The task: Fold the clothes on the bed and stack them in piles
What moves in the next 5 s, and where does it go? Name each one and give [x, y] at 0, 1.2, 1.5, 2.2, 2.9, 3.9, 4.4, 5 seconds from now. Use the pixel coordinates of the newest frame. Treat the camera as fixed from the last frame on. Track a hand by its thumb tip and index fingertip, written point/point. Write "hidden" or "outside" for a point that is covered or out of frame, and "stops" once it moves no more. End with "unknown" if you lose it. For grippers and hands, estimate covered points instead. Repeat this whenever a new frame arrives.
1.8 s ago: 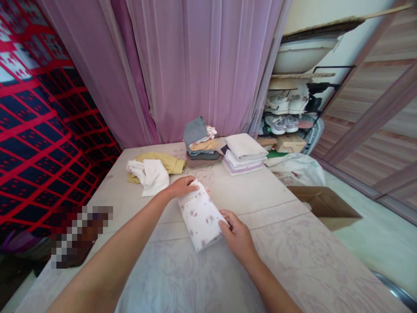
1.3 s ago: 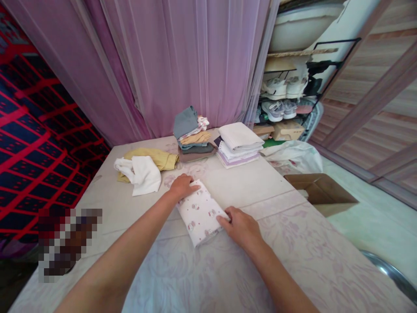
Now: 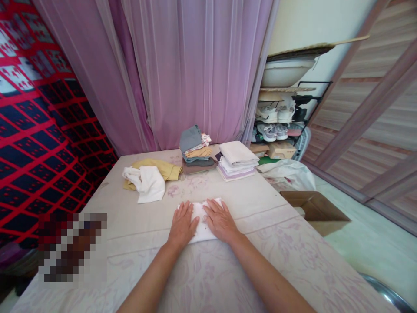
white garment with purple print: [203, 220] [210, 216] [216, 179] [240, 147] [241, 151] stops
plain white shirt: [147, 183] [147, 183] [147, 183] [147, 183] [147, 183] [148, 181] [145, 197] [190, 225]
left hand: [195, 217]/[191, 205] [200, 204]/[196, 203] [217, 167]/[214, 164] [231, 146]/[229, 145] [243, 152]/[241, 147] [151, 194]/[139, 189] [182, 206]/[185, 198] [157, 213]/[159, 207]
right hand: [207, 216]/[204, 206] [243, 201]/[237, 200] [246, 199]/[240, 198] [243, 201]/[236, 198] [243, 201]/[236, 198] [242, 202]/[237, 201] [235, 202]/[232, 201] [210, 219]/[209, 212]

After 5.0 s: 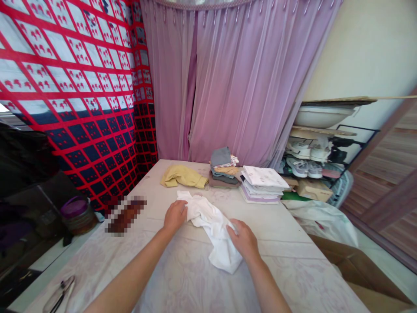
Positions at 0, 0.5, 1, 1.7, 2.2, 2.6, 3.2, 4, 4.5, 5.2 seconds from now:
plain white shirt: [212, 226] [212, 225] [213, 179] [207, 200] [208, 196] [208, 205] [207, 204] [206, 216] stops
left hand: [186, 207]/[188, 204] [185, 200]/[185, 196] [184, 152]/[184, 150] [168, 185]/[167, 183] [176, 160]/[179, 153] [177, 215]/[179, 211] [166, 215]/[172, 213] [169, 234]/[172, 232] [172, 222]/[169, 226] [196, 221]/[194, 219]
right hand: [230, 227]/[229, 222] [228, 220]/[225, 224] [249, 167]/[247, 166] [250, 197]/[248, 198] [245, 171]/[245, 167] [242, 217]/[243, 223] [248, 218]/[249, 217] [251, 240]/[251, 238] [245, 221]/[246, 231] [245, 223]/[246, 224]

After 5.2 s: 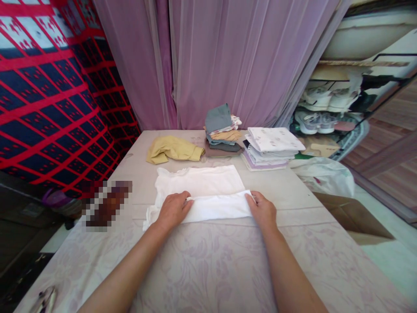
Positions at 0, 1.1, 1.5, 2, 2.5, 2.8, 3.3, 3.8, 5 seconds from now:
left hand: [191, 202]/[190, 200] [205, 219]/[207, 207] [206, 225]/[207, 208] [159, 215]/[153, 203] [152, 215]/[152, 202] [156, 215]/[154, 202] [188, 209]/[186, 210] [194, 213]/[198, 203] [203, 236]/[206, 214]
right hand: [247, 195]/[248, 195] [234, 202]/[231, 192] [225, 208]/[223, 195] [254, 208]/[256, 205] [256, 210]/[255, 204] [255, 209]/[252, 201] [248, 203]/[248, 202] [247, 202]/[243, 194] [229, 213]/[229, 197]

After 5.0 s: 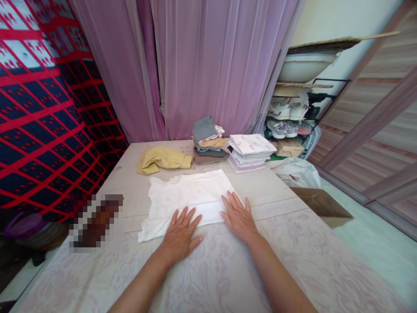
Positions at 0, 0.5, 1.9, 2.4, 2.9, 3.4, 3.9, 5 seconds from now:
right hand: [222, 212]/[221, 198] [221, 216]/[220, 201] [247, 207]/[246, 209] [220, 221]/[218, 206] [216, 229]/[211, 215] [240, 206]/[239, 201] [243, 209]/[241, 201] [242, 204]/[239, 196]

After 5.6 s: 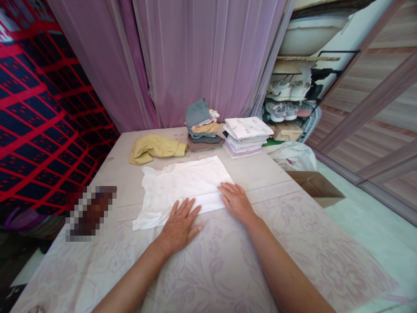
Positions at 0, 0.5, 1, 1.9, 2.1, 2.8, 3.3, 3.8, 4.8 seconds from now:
left hand: [200, 227]/[200, 209] [180, 202]/[178, 203] [200, 219]/[200, 201] [196, 212]/[196, 198] [184, 199]/[187, 193] [149, 177]/[144, 182] [144, 180]/[143, 179] [150, 176]/[149, 175] [141, 193]/[144, 192]
right hand: [222, 197]/[217, 190] [232, 189]/[229, 188] [210, 204]/[206, 191] [220, 199]/[218, 187] [221, 198]/[218, 187] [217, 161]/[212, 157] [216, 161]/[210, 157] [216, 160]/[212, 159] [226, 173]/[220, 174]

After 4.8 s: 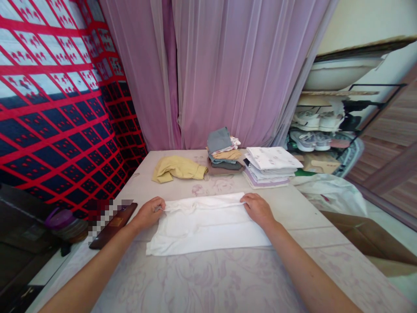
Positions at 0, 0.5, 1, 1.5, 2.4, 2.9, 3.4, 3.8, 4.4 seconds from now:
left hand: [160, 212]/[163, 211] [163, 212]/[166, 212] [193, 215]/[193, 203] [193, 216]/[194, 205] [166, 216]/[169, 209] [166, 217]/[167, 213] [165, 187]/[165, 191] [165, 198]/[163, 186] [167, 207]/[170, 200]
right hand: [247, 203]/[240, 203] [250, 205]/[241, 203] [215, 206]/[214, 196] [231, 202]/[233, 193] [235, 212]/[234, 205] [246, 203]/[244, 207] [237, 183]/[235, 179] [201, 206]/[196, 199] [190, 210]/[189, 199]

